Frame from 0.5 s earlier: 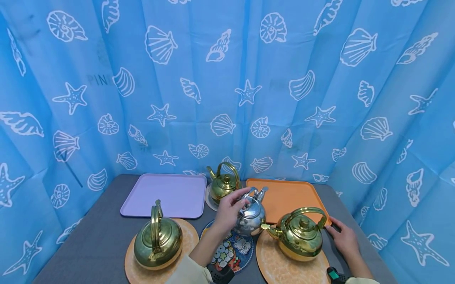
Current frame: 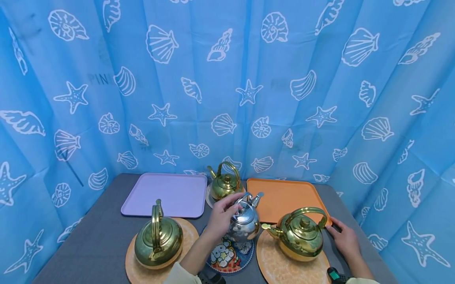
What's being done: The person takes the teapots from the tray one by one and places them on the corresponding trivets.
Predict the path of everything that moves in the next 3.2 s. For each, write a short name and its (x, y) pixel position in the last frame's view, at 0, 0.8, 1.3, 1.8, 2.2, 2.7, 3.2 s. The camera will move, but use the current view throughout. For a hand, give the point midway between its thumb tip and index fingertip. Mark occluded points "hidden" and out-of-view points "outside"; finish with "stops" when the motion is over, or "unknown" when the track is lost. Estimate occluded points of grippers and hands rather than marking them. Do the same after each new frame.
silver teapot: (243, 222) (234, 229) (232, 230) stops
left hand: (245, 199) (233, 206) (232, 208) (230, 208) (228, 210) (217, 211) (197, 204)

